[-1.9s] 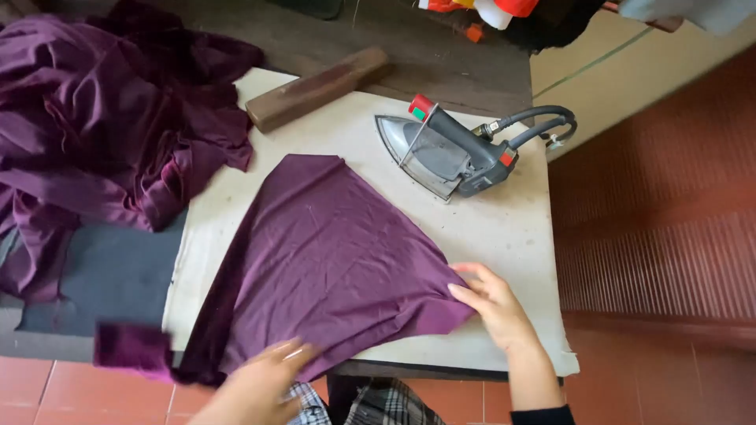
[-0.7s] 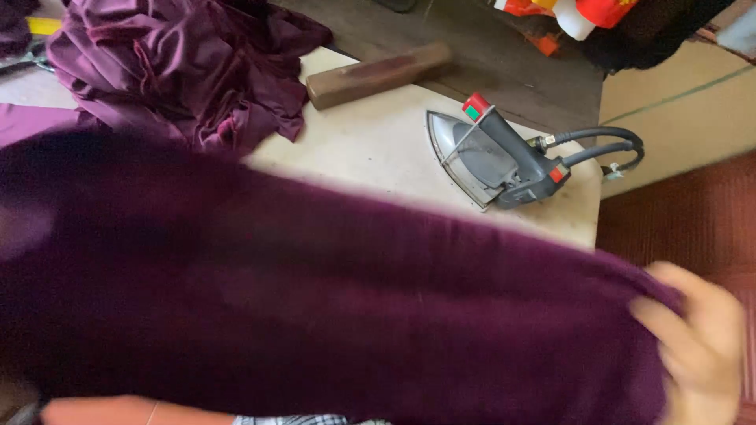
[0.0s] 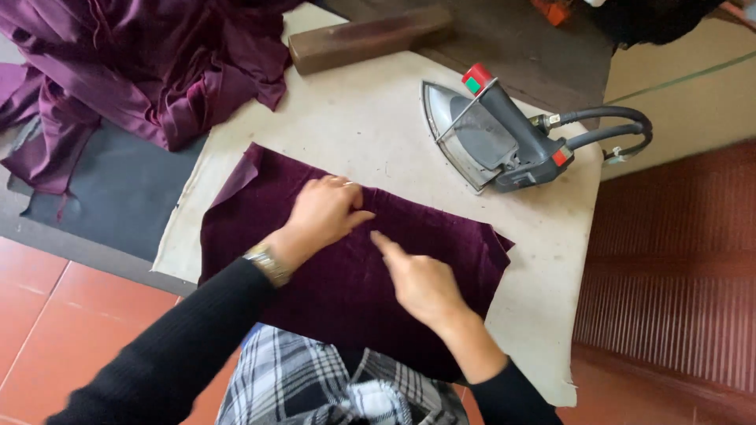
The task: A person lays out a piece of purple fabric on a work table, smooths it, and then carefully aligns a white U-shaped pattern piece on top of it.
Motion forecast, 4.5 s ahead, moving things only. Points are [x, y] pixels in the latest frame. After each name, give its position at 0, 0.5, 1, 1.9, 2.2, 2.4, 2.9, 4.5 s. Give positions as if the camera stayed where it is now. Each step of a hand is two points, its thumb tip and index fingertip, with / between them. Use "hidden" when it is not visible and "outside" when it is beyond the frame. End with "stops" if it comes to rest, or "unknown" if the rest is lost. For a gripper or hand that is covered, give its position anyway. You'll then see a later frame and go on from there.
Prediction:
purple velvet fabric piece: [352, 266] [348, 259] [349, 250] [339, 247] [335, 262] [337, 261] [336, 259] hidden
gray steam iron: [493, 139] [493, 139] [493, 139] [493, 139] [493, 139] [493, 139] [493, 139] [542, 97]
left hand: [363, 216]/[350, 206] [372, 217]/[354, 207] [351, 302]/[355, 287] [344, 286]/[342, 283] [354, 224]/[332, 215] stops
right hand: [396, 259]/[381, 237] [394, 278]/[365, 254] [404, 287]/[354, 267] [385, 258]/[353, 243] [345, 267]/[339, 246] [346, 269]/[345, 247] [338, 304]/[327, 276] [534, 61]/[546, 68]

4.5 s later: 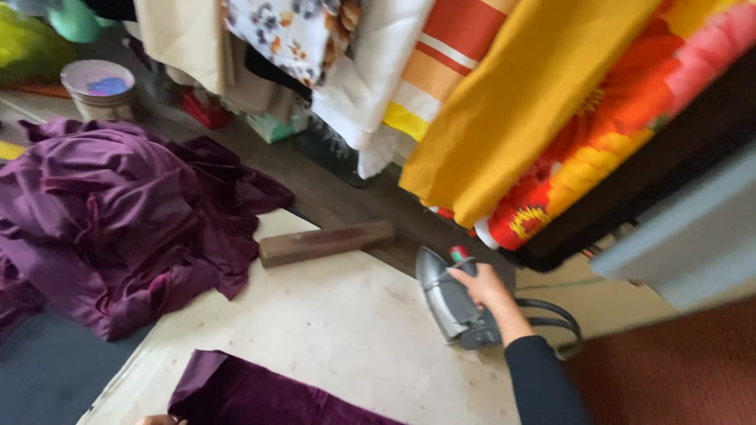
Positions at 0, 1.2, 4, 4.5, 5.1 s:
purple velvet fabric piece: hidden [244, 399] [320, 361] [337, 339] [350, 322]
wooden block: [327, 243] [352, 212] hidden hidden hidden
right hand: [453, 271]/[462, 275] [326, 222]/[333, 192] unknown

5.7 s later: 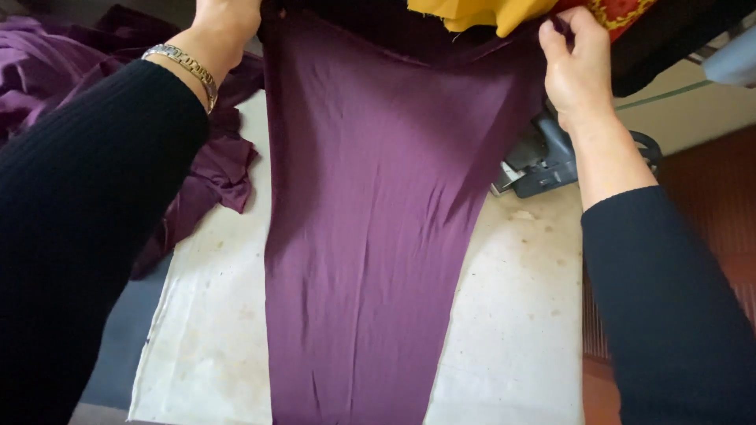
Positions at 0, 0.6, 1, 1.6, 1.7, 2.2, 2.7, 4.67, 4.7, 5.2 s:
purple velvet fabric piece: [372, 207] [360, 238] [360, 235] [367, 242] [368, 239] [369, 232] [308, 178] stops
left hand: [251, 20]/[252, 19] [284, 119]/[290, 86] [282, 182]/[257, 168] [289, 148]/[274, 145] [292, 150]/[276, 145] [370, 260]/[372, 218] [365, 341]/[365, 287] outside outside outside
right hand: [545, 23]/[542, 24] [447, 160]/[444, 122] [466, 205]/[478, 210] [479, 188]/[482, 188] [474, 190]/[479, 187] [391, 238]/[398, 210] [406, 277]/[419, 246] [267, 278]/[270, 266] [254, 279]/[257, 270] [97, 350]/[96, 354]

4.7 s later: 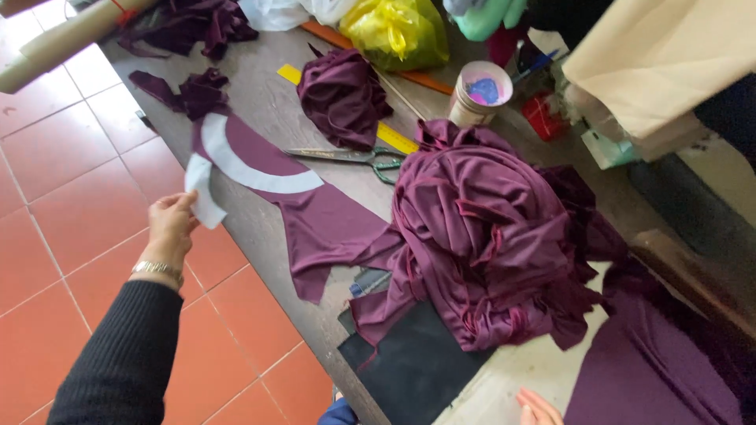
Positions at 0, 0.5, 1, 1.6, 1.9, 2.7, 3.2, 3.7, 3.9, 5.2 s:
white U-shaped pattern piece: [202, 192] [306, 279] [299, 278] [293, 250] [364, 300] outside outside outside outside outside
purple fabric scrap with white curved strip: [293, 192] [310, 230] [283, 227] [297, 229] [306, 220] [324, 196] stops
left hand: [198, 191]/[195, 196] [302, 262]/[294, 269] [304, 282]/[297, 278] [235, 248]/[230, 251] [214, 182]/[198, 190] outside/[515, 406] outside outside outside outside
right hand: [526, 406]/[523, 394] outside/[475, 422] [308, 257]/[298, 272] [300, 247]/[301, 257] [371, 299]/[373, 312] outside outside outside outside outside

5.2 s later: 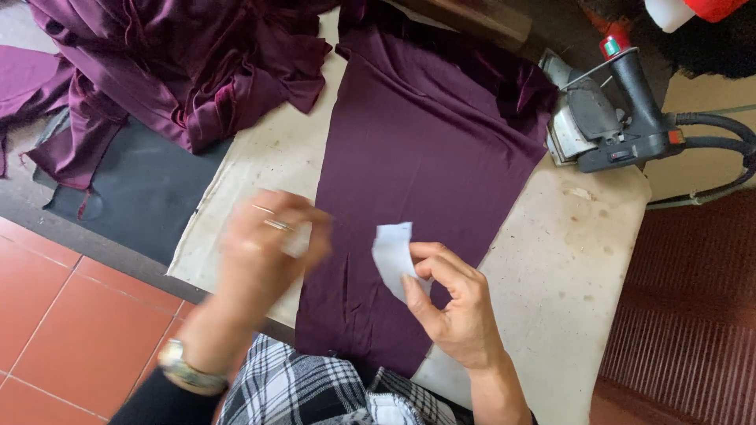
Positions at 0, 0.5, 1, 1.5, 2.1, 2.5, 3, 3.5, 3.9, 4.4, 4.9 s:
white U-shaped pattern piece: [393, 257] [393, 257] [384, 276] [397, 265] [397, 265] [401, 267] [402, 262] [397, 267] [407, 271] stops
left hand: [312, 220]/[310, 223] [292, 240]/[310, 235] [379, 246]/[388, 235] [387, 256]/[396, 250] [390, 258]/[398, 254] [392, 261]/[401, 257] [412, 271]/[404, 264] [407, 272]/[402, 273] [396, 265]/[392, 268] [408, 270]/[403, 272] [406, 271]/[400, 268]
right hand: [404, 277]/[415, 290] [400, 276]/[412, 291] [378, 319]/[394, 301] [422, 275]/[414, 278] [421, 276]/[416, 280] [421, 273]/[414, 279] [415, 277]/[415, 286] [409, 279]/[406, 284] [419, 277]/[418, 283] [409, 282]/[406, 281] [414, 281]/[413, 286]

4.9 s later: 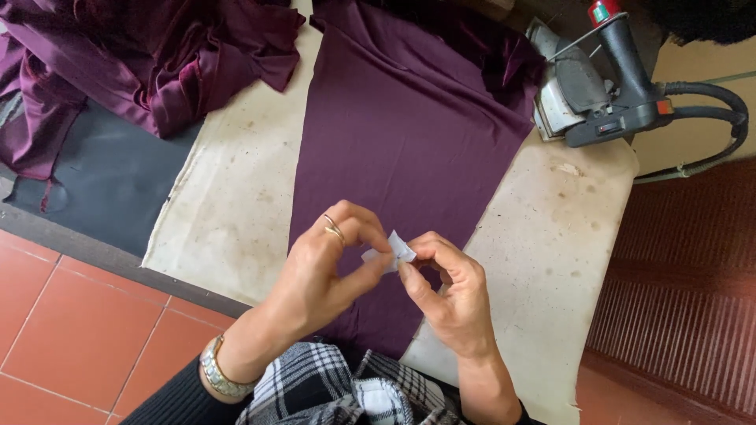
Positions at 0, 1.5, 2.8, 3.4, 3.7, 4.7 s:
white U-shaped pattern piece: [393, 251] [389, 259] [384, 268] [382, 259] [378, 222] [386, 272]
left hand: [390, 255]/[385, 251] [384, 252]/[385, 242] [361, 252]/[353, 252] [325, 213]/[322, 207] [264, 189]/[251, 177] [329, 176]/[317, 159]
right hand: [400, 264]/[399, 269] [407, 262]/[401, 272] [407, 266]/[406, 265] [446, 256]/[443, 249] [496, 265]/[494, 256] [460, 234]/[462, 230]

